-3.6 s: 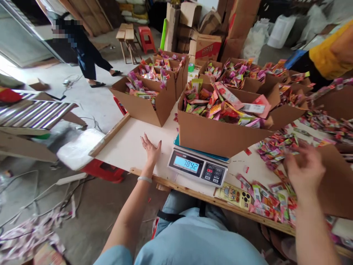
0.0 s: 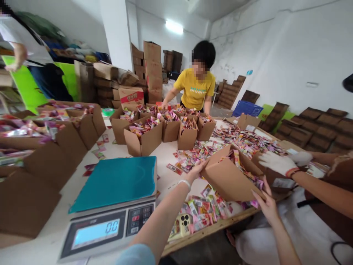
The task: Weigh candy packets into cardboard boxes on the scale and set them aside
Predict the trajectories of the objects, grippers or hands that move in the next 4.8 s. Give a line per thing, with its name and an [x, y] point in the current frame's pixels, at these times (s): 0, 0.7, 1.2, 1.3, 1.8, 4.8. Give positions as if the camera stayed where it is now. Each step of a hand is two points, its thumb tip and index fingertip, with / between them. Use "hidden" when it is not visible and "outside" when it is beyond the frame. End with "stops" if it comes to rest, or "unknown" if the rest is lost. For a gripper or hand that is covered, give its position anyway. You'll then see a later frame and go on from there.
open cardboard box of candy packets: [19, 193] [19, 193] [19, 193] [19, 193] outside outside
open cardboard box of candy packets: [234, 175] [140, 156] [159, 156] [159, 156] [159, 156] outside
right hand: [253, 194]/[252, 188] [149, 165]/[157, 165] unknown

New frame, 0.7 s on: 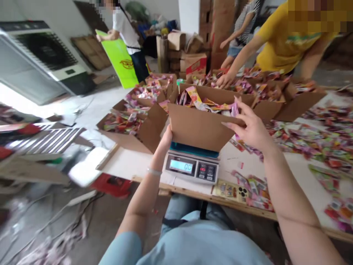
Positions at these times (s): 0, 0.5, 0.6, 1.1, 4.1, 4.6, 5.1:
open cardboard box of candy packets: [132, 127] [132, 127] [132, 127] [132, 128] [124, 123] stops
open cardboard box of candy packets: [202, 119] [218, 122] [218, 122] [218, 122] [119, 161] [111, 145] [116, 143]
left hand: [172, 122]/[179, 122] [157, 156]/[150, 151] [156, 157]/[135, 153] [158, 153]/[137, 152] unknown

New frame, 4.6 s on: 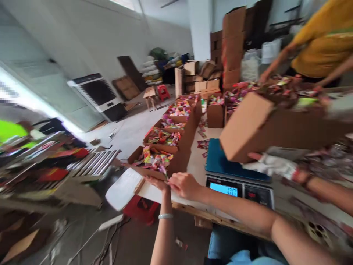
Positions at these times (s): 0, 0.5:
right hand: [172, 186]/[177, 187] [311, 204]/[314, 211]

